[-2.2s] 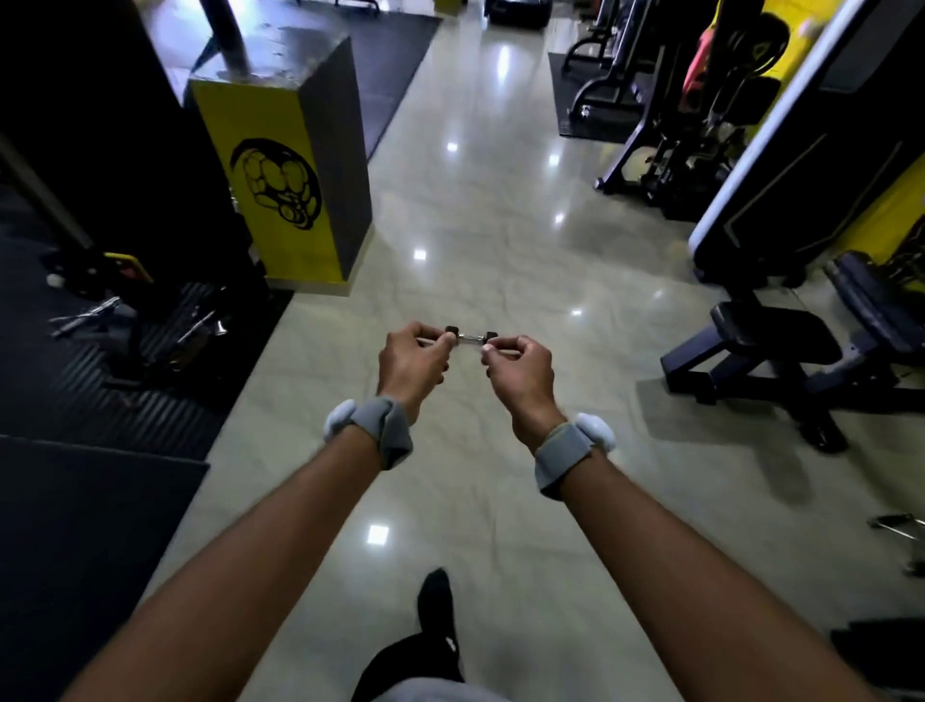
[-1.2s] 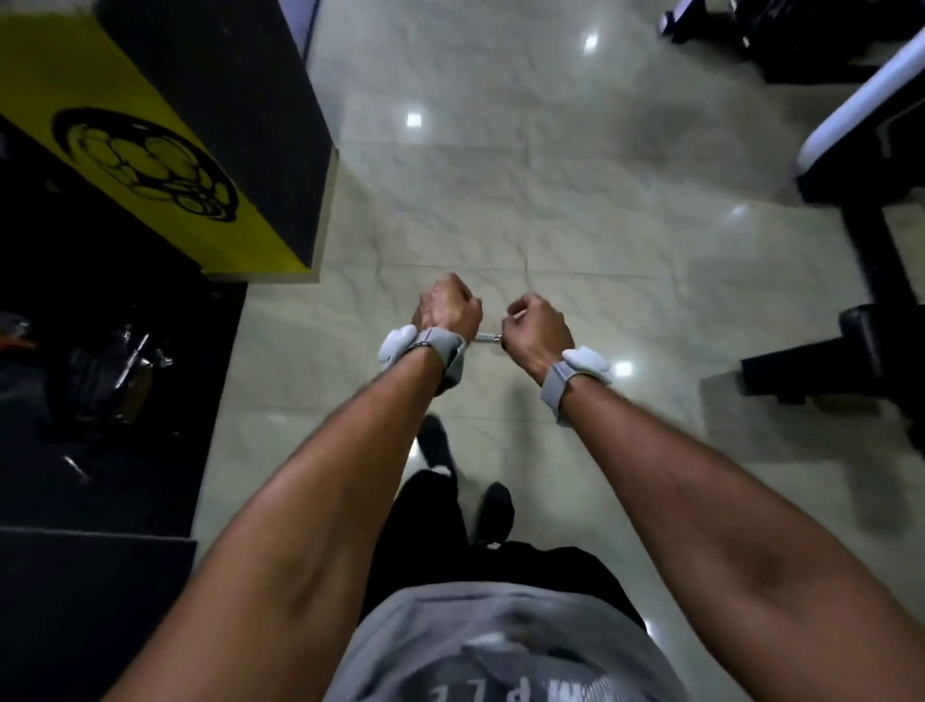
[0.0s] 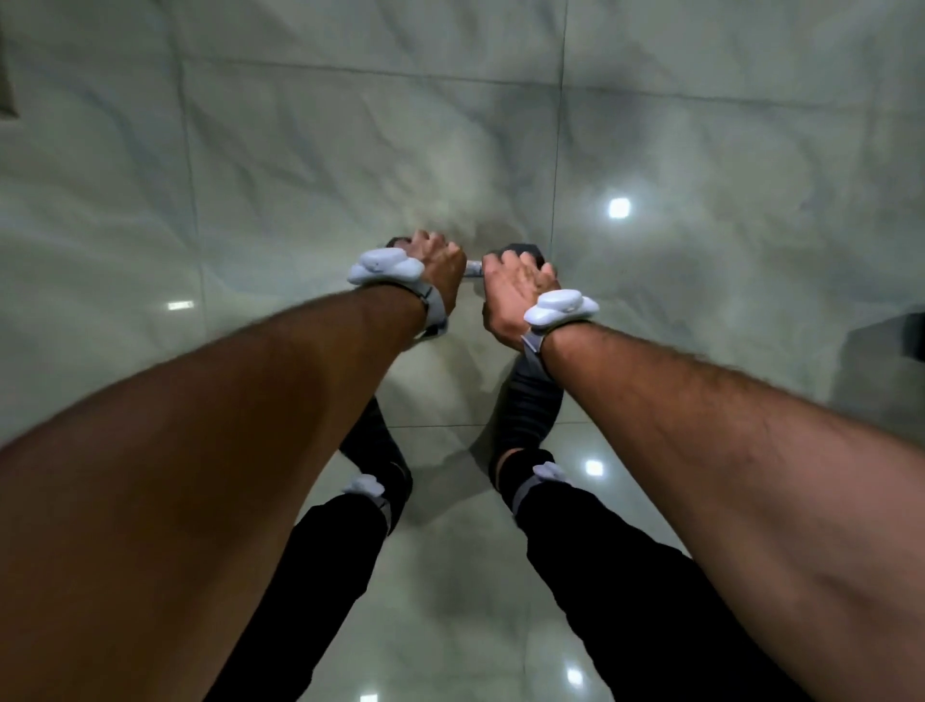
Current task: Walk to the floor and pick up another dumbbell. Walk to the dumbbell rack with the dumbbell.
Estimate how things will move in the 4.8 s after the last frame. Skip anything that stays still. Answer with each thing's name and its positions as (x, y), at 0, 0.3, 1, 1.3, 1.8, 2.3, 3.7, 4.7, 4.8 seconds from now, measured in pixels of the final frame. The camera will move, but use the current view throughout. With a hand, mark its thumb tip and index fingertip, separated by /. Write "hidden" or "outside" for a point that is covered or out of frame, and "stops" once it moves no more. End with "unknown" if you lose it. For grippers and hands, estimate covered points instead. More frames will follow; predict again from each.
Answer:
black hex dumbbell with chrome handle: (473, 269) (468, 264) (460, 276) (445, 289) (33, 466) hidden hidden hidden hidden
left hand: (444, 289)/(449, 260) (447, 272)/(446, 253) (448, 290)/(457, 283) (423, 301)/(427, 297) unknown
right hand: (496, 295)/(492, 272) (485, 271)/(483, 252) (482, 296)/(471, 291) (462, 297)/(471, 300) unknown

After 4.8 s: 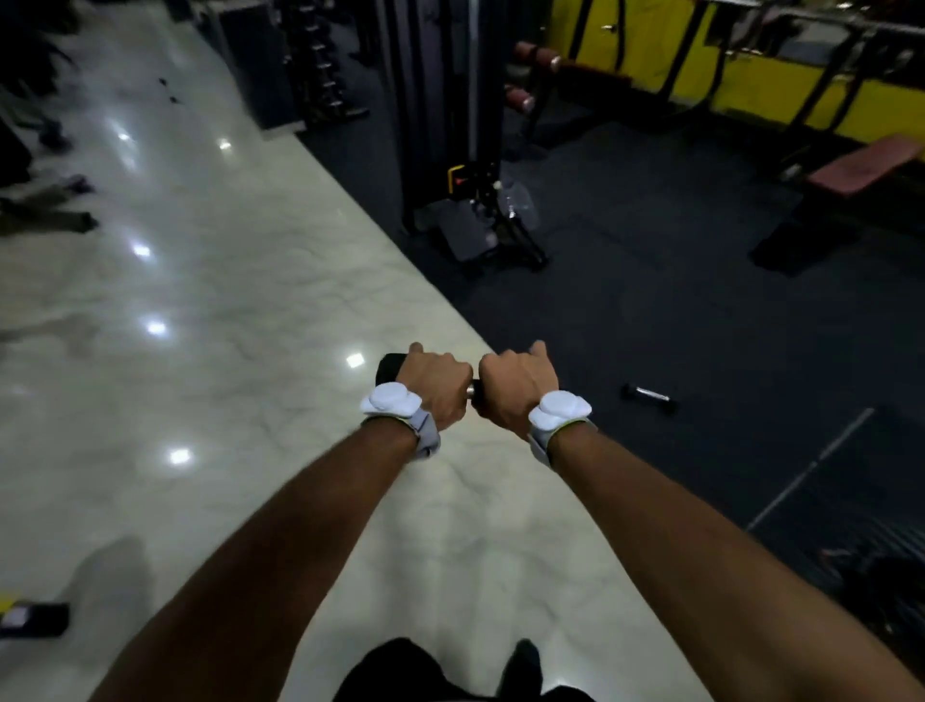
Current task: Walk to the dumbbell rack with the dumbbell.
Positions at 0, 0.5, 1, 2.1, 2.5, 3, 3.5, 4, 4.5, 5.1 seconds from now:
black hex dumbbell with chrome handle: (473, 389) (378, 298) (330, 227) (258, 127) (245, 107) (241, 87) (233, 72) (245, 54) (252, 39) (259, 18)
left hand: (458, 390)/(455, 394) (366, 297)/(364, 300) (321, 228)/(318, 229) (252, 130)/(251, 132) (239, 109)/(238, 112) (235, 89)/(236, 92) (228, 74)/(229, 76) (241, 53)/(241, 56) (249, 38)/(249, 41) (257, 18)/(256, 20)
right hand: (482, 390)/(495, 389) (384, 297)/(391, 292) (336, 229)/(341, 224) (260, 125)/(263, 120) (248, 108)/(250, 103) (244, 88)/(246, 84) (235, 74)/(237, 70) (247, 55)/(248, 52) (254, 38)/(255, 35) (259, 18)/(260, 15)

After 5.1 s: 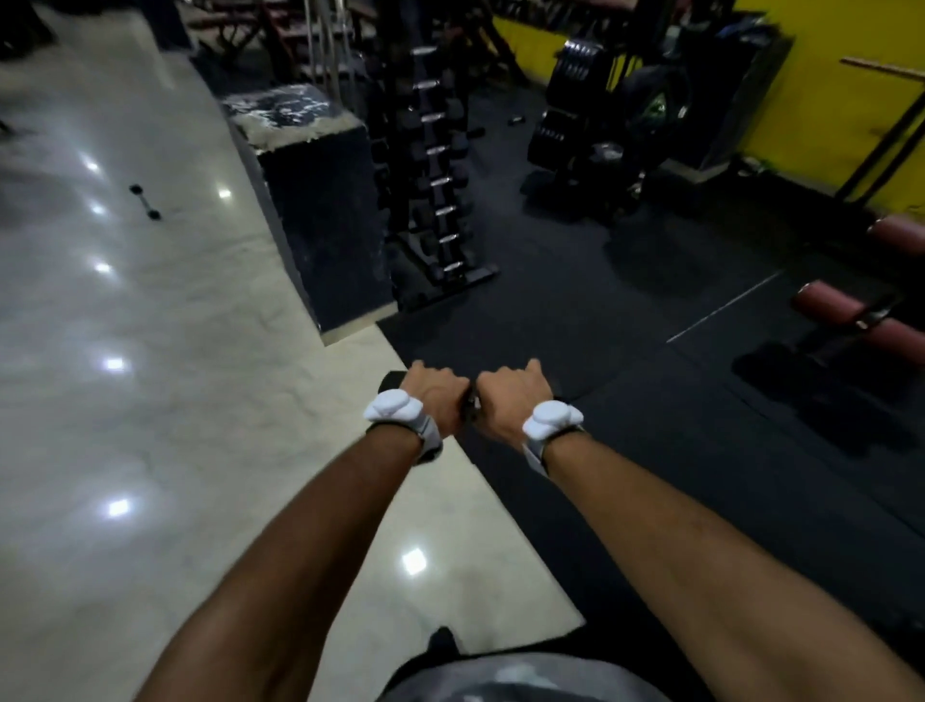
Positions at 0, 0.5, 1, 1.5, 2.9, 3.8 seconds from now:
black hex dumbbell with chrome handle: (473, 402) (444, 323) (431, 214) (457, 106) (544, 13) (528, 6)
left hand: (462, 400)/(454, 403) (439, 328)/(434, 324) (426, 214)/(421, 215) (453, 101)/(447, 104) (539, 16)/(537, 14) (524, 6)/(523, 9)
right hand: (476, 405)/(485, 399) (449, 328)/(453, 325) (430, 214)/(438, 210) (459, 106)/(465, 102) (545, 15)/(552, 13) (530, 7)/(533, 6)

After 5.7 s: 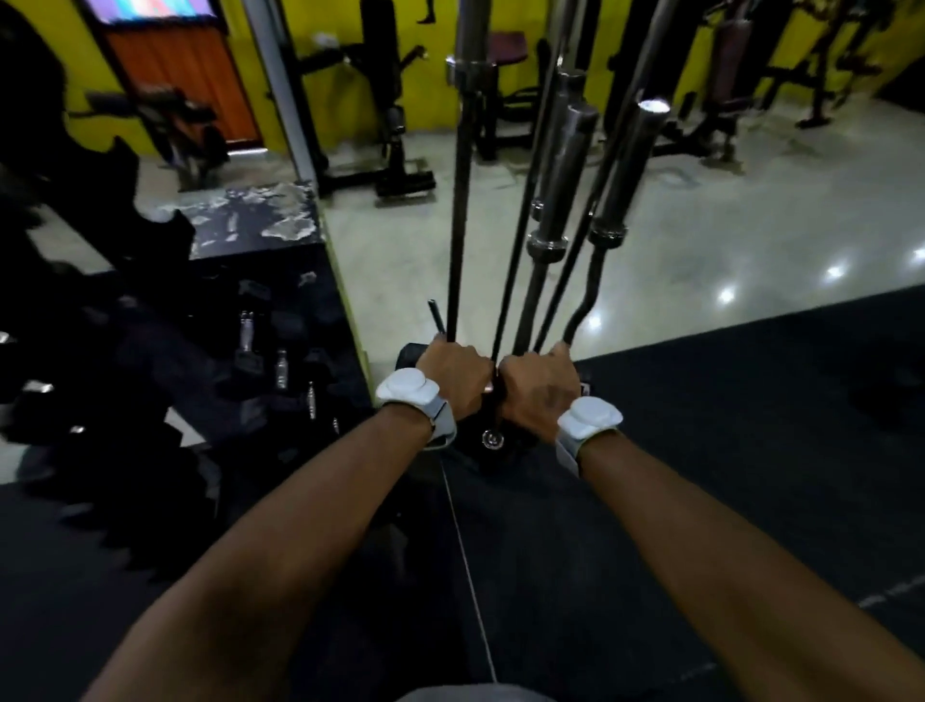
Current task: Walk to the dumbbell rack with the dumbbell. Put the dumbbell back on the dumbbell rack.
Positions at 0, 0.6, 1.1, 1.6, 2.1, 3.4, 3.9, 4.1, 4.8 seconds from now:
black hex dumbbell with chrome handle: (496, 382) (371, 339) (338, 314) (274, 291) (251, 264) (214, 277) (210, 284) (212, 285) (206, 280)
left hand: (484, 384)/(476, 377) (363, 339)/(354, 345) (332, 312)/(326, 320) (266, 293)/(253, 289) (258, 259)/(235, 258) (228, 275)/(222, 283) (220, 302)/(222, 303) (223, 304)/(226, 309) (239, 287)/(228, 297)
right hand: (508, 397)/(518, 397) (377, 335)/(390, 335) (345, 305)/(355, 305) (280, 289)/(291, 279) (271, 257)/(267, 252) (228, 269)/(213, 273) (221, 271)/(192, 277) (226, 283)/(203, 284) (226, 285)/(182, 270)

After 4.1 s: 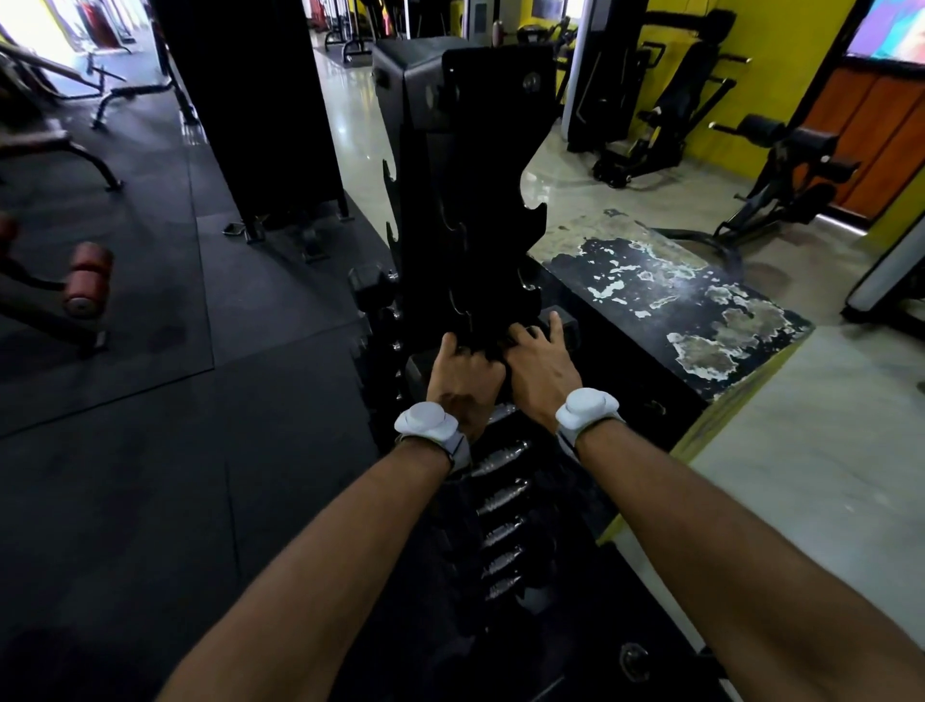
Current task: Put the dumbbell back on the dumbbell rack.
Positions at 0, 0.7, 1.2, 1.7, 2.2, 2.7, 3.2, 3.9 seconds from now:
left hand: (474, 387)/(471, 392) (497, 388)/(483, 385) (500, 385)/(498, 361) (408, 381)/(408, 352) (179, 411)/(176, 398) (355, 458)/(355, 439) outside/(742, 679) unknown
right hand: (509, 369)/(498, 351) (506, 370)/(492, 330) (511, 369)/(497, 339) (451, 398)/(440, 379) (276, 428)/(285, 412) (411, 473)/(424, 455) (753, 698)/(764, 691) unknown

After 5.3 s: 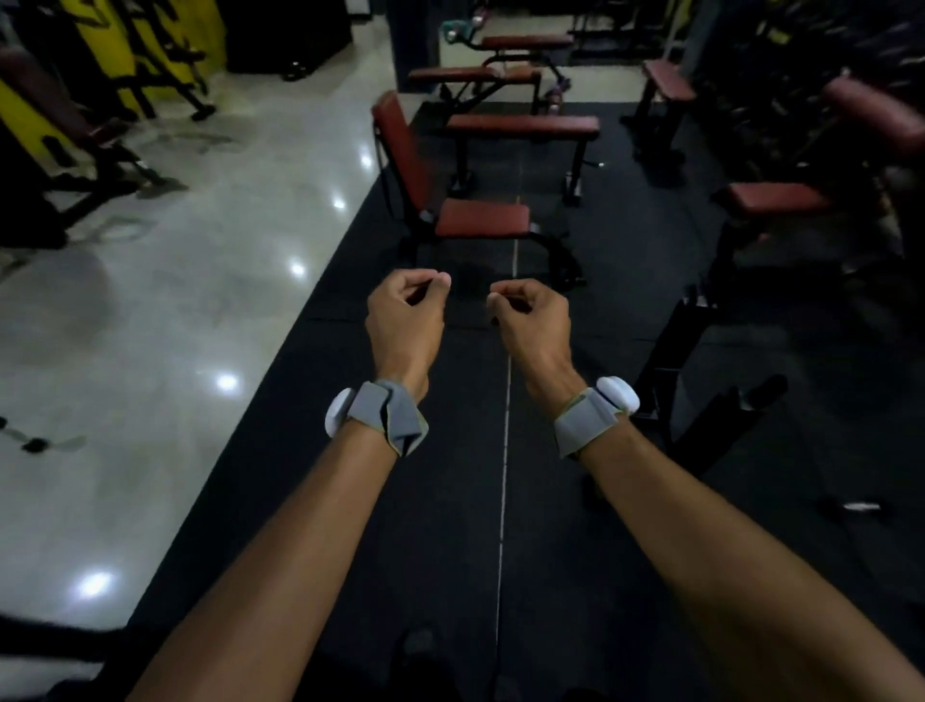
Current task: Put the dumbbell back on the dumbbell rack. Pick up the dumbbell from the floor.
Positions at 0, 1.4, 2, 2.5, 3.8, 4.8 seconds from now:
small black dumbbell with chrome handle: (861, 507) (861, 507) (861, 507) (861, 507) (861, 507) (856, 489)
left hand: (444, 275)/(441, 275) outside outside outside outside (857, 477)/(851, 473)
right hand: (493, 295)/(491, 291) outside outside outside outside (886, 484)/(879, 479)

